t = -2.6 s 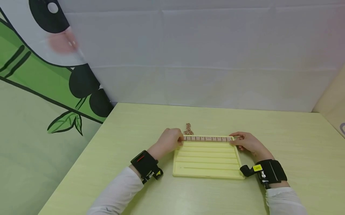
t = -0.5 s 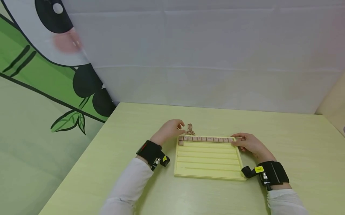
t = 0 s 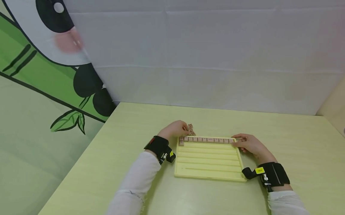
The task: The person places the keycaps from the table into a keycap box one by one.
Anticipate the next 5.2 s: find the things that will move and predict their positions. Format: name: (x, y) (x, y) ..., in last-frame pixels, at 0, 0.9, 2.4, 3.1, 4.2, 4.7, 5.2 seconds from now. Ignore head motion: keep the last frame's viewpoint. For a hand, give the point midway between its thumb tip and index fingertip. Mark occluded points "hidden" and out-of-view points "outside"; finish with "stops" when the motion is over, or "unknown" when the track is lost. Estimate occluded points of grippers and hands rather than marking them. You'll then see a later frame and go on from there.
small pinkish-brown keycap: (189, 133) (185, 138) (179, 129) (185, 127) (183, 130) (182, 130) (183, 140)
left hand: (185, 133) (181, 139) (179, 130) (182, 128) (181, 131) (180, 131) (181, 140)

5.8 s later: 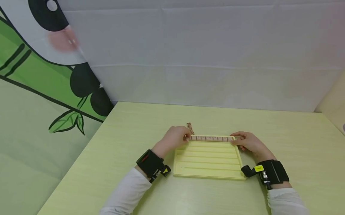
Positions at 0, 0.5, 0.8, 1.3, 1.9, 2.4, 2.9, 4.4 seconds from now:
small pinkish-brown keycap: (187, 139) hidden hidden hidden hidden hidden (182, 148) (182, 148)
left hand: (183, 140) (182, 147) (180, 150) (176, 152) (180, 147) (179, 147) (179, 143) (186, 128)
right hand: (226, 138) (224, 143) (224, 145) (222, 150) (224, 144) (224, 144) (224, 145) (225, 141)

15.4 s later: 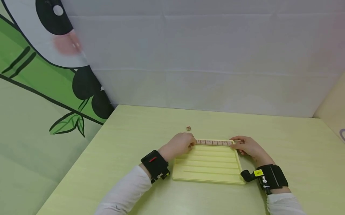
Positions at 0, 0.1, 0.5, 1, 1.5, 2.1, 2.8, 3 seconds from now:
left hand: (187, 146) (186, 145) (187, 143) (189, 135) (186, 128) (190, 122) (191, 133) unknown
right hand: (224, 142) (225, 141) (225, 139) (227, 134) (227, 132) (227, 130) (226, 139) unknown

